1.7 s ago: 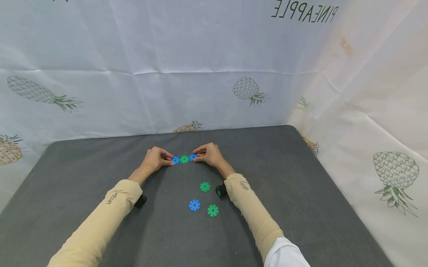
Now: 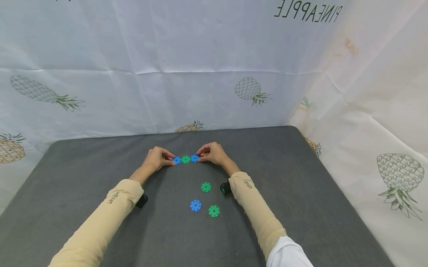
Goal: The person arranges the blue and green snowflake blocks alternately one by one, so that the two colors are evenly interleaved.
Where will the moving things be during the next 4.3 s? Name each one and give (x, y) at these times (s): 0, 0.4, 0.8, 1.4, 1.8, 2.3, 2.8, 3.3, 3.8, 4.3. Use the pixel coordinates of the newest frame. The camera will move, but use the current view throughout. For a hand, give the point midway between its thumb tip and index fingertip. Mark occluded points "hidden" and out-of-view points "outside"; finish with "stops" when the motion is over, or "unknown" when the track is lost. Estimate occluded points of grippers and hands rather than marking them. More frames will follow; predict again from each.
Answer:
right hand: (196, 159) (199, 157) (204, 156) (207, 162) (209, 168) (210, 175) (214, 184) (213, 185) (208, 187) (206, 190)

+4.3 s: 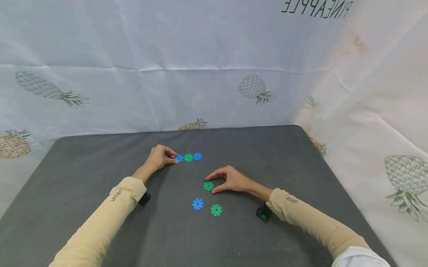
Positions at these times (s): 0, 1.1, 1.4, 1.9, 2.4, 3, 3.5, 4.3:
green snowflake block: (209, 186) (209, 186) (213, 182) (216, 175) (219, 173) (220, 164) (218, 157) (214, 151)
right hand: (209, 189) (207, 188) (211, 184) (216, 176) (219, 174) (220, 166) (219, 158) (214, 152)

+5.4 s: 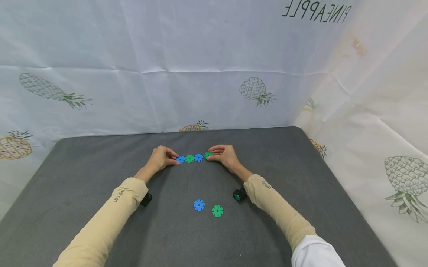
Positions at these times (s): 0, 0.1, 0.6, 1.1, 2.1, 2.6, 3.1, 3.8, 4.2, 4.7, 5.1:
right hand: (207, 156) (207, 156) (206, 157) (208, 157) (209, 158) (210, 157) (214, 153) (215, 162) (213, 172) (207, 189) (202, 198)

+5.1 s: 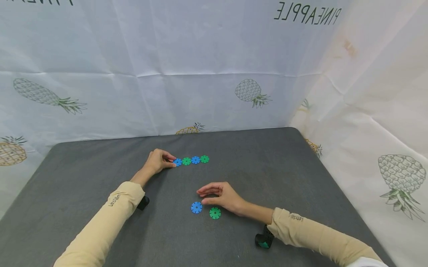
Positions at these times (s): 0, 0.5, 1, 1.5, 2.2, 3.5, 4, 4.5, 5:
blue snowflake block: (197, 208) (197, 208) (197, 208) (197, 207) (197, 207) (203, 189) (212, 181) (218, 173) (221, 167)
right hand: (199, 200) (196, 203) (195, 206) (195, 208) (195, 209) (204, 190) (214, 180) (220, 173) (223, 168)

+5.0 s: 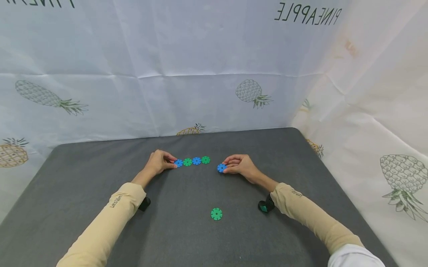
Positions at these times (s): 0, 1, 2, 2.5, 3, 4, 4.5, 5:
blue snowflake block: (221, 168) (216, 155) (214, 158) stops
right hand: (224, 168) (219, 156) (216, 158) (217, 159) (218, 160) (217, 159) (217, 158) (219, 155)

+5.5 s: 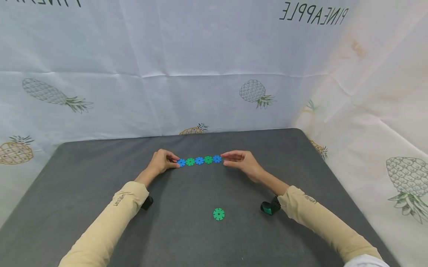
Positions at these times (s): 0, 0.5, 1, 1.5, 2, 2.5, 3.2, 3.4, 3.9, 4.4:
green snowflake block: (219, 214) (219, 214) (219, 214) (219, 214) (219, 214) (219, 214) (218, 213) (218, 212) (221, 203) (228, 193)
right hand: (224, 161) (222, 174) (220, 193) (220, 208) (219, 214) (218, 216) (217, 216) (217, 215) (221, 205) (228, 195)

